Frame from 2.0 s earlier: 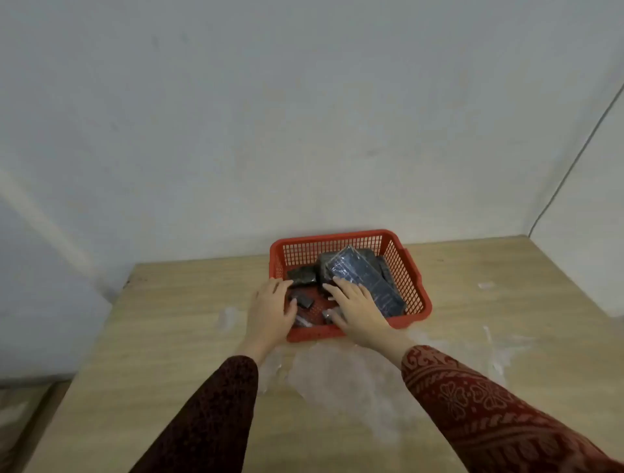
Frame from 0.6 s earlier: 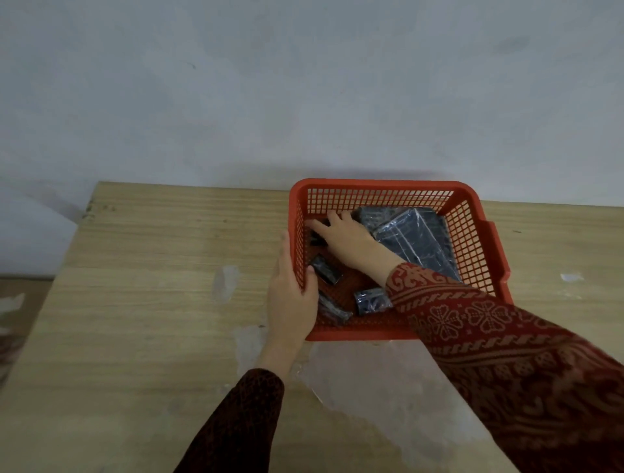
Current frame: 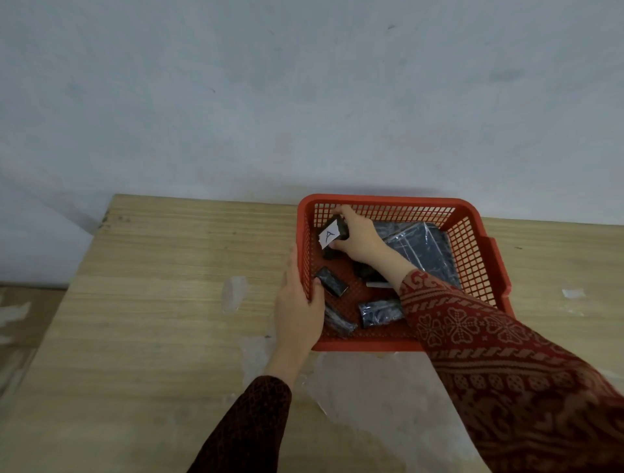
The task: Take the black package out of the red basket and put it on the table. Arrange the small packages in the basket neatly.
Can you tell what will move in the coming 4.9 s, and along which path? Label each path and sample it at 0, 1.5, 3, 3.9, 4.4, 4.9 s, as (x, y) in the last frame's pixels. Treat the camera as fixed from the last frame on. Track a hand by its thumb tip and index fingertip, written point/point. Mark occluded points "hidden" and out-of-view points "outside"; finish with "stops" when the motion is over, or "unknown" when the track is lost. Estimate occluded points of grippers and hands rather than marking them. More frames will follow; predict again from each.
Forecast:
long flat black package: (421, 254) (441, 282) (532, 363) stops
tiny black package labeled A: (331, 282) (331, 282) (331, 282) (327, 273) (322, 264) (325, 263)
small thin black package labeled A: (338, 321) (338, 321) (338, 321) (338, 321) (338, 321) (333, 286)
small black package with wide A label: (381, 312) (381, 312) (456, 372) (392, 319) stops
left hand: (315, 277)/(290, 242) (315, 282)/(310, 257) (355, 343)/(349, 345) (317, 290)/(314, 269) (302, 291)/(292, 264) (300, 291)/(293, 264)
right hand: (330, 245)/(334, 216) (382, 289)/(397, 242) (430, 347)/(421, 339) (337, 270)/(331, 259) (317, 292)/(324, 275) (335, 283)/(336, 280)

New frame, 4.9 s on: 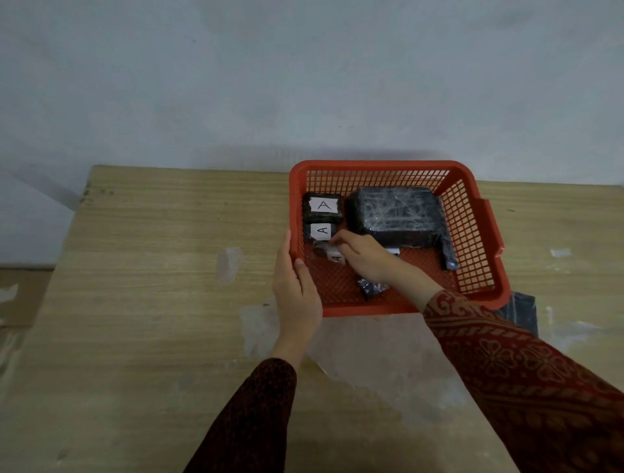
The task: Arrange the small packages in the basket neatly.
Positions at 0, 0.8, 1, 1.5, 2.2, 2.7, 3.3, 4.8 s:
small thin black package labeled A: (330, 253) (325, 250) (315, 246) (325, 247) stops
small black package with wide A label: (371, 287) (371, 287) (371, 287) (371, 287) (367, 271) (355, 277) (337, 275) (354, 275)
long narrow black stick package: (447, 244) (447, 244) (447, 244) (447, 244) (447, 244) (447, 244) (447, 244) (459, 220)
left hand: (296, 258)/(288, 232) (299, 259)/(286, 231) (299, 258)/(287, 231) (301, 259)/(289, 230) (300, 259)/(288, 231) (300, 259)/(289, 231) (304, 259)/(288, 231) (399, 310)/(385, 305)
right hand: (331, 250)/(331, 248) (332, 248)/(334, 240) (333, 250)/(332, 247) (360, 277)/(351, 248) (366, 269)/(363, 264) (347, 280)/(337, 254) (324, 268)/(359, 278) (452, 249)/(447, 230)

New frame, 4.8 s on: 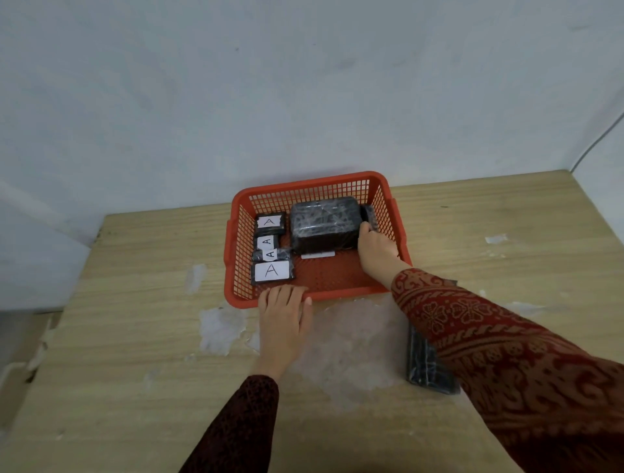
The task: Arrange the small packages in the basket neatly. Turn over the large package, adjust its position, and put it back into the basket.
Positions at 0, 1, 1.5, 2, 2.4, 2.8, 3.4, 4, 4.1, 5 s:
large black wrapped package: (326, 223) (326, 223) (326, 223) (326, 223) (328, 220) (338, 232) (336, 239) (337, 242) (335, 239) (339, 213)
long narrow black stick package: (370, 218) (329, 260) (281, 289) (298, 286) stops
left hand: (305, 296)/(304, 296) (299, 297)/(299, 294) (274, 301)/(275, 299) (293, 246)/(295, 245) (300, 226)/(295, 220) (290, 221)/(301, 233) (307, 235)/(301, 230) (319, 206)/(317, 214) (322, 204)/(319, 212) (333, 222)/(315, 204)
right hand: (374, 245)/(371, 229) (356, 255)/(340, 255) (301, 290)/(306, 285) (350, 242)/(349, 228) (345, 244)/(364, 209) (359, 230)/(371, 211) (363, 219)/(375, 216) (341, 225)/(350, 213) (341, 227)/(349, 217) (371, 249)/(375, 231)

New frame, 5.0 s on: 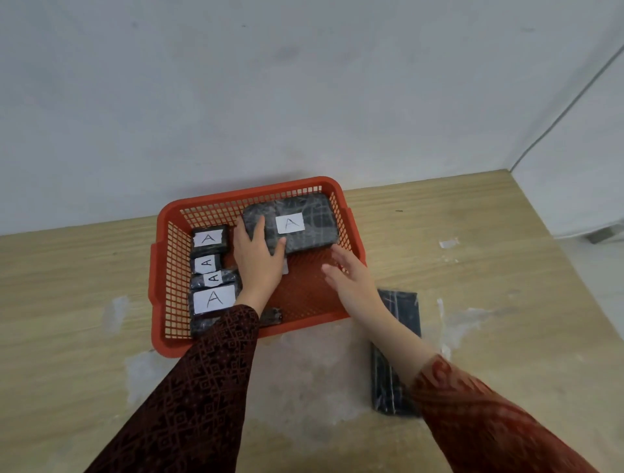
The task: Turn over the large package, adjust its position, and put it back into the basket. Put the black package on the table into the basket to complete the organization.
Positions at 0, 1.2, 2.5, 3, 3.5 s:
long flat black package: (395, 351) (466, 315) (295, 278) stops
left hand: (283, 237)/(262, 216) (442, 275)/(426, 230) (270, 282)/(241, 261) (283, 295)/(258, 275) (278, 288)/(262, 276)
right hand: (328, 270)/(332, 247) (546, 355)/(501, 327) (325, 291)/(332, 257) (297, 287)/(330, 258) (288, 301)/(320, 278)

